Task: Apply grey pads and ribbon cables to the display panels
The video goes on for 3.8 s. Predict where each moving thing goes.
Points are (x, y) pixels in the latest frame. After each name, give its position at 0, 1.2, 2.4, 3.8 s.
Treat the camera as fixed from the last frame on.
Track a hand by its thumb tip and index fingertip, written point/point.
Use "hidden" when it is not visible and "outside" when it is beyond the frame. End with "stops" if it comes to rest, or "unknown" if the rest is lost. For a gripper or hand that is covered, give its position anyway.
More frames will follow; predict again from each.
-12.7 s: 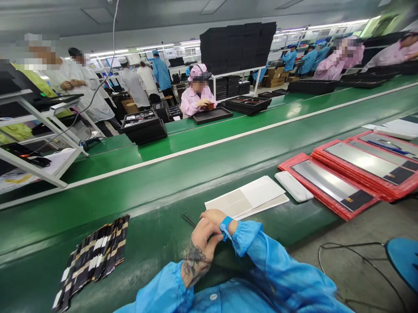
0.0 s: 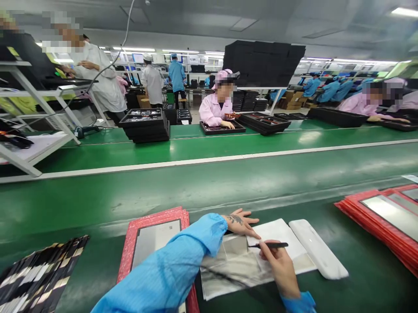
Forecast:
black tweezers: (269, 245) (211, 304) outside outside
grey adhesive pad: (236, 246) outside outside outside
left hand: (253, 235)/(260, 238) outside outside outside
right hand: (257, 240)/(261, 244) (197, 302)/(208, 295) outside outside

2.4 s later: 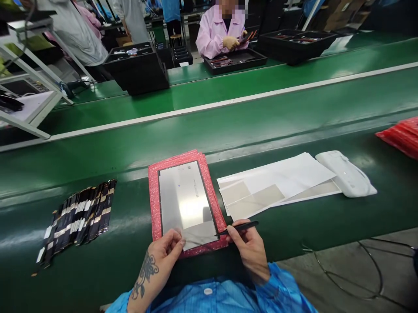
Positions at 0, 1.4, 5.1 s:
grey adhesive pad: (199, 234) (200, 234) (191, 224)
left hand: (187, 238)/(179, 252) (184, 239)/(182, 251) (89, 217)/(92, 224)

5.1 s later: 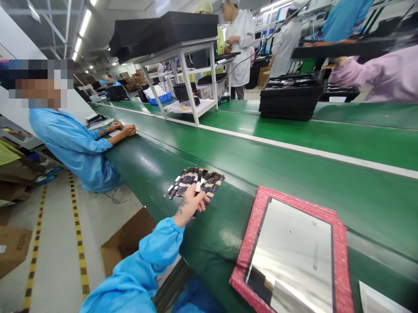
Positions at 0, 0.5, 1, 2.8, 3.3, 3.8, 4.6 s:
black tweezers: hidden (277, 301) hidden (282, 276) (282, 277) (303, 295) outside
stack of display panels in red bubble wrap: (294, 256) (294, 256) (294, 256) (294, 256) (294, 256) (294, 256) (288, 262)
black ribbon cable: (199, 183) (264, 244) (282, 253) (287, 253) (287, 254) (287, 254) (280, 256)
left hand: (207, 191)/(204, 197) (282, 245)/(283, 265) unknown

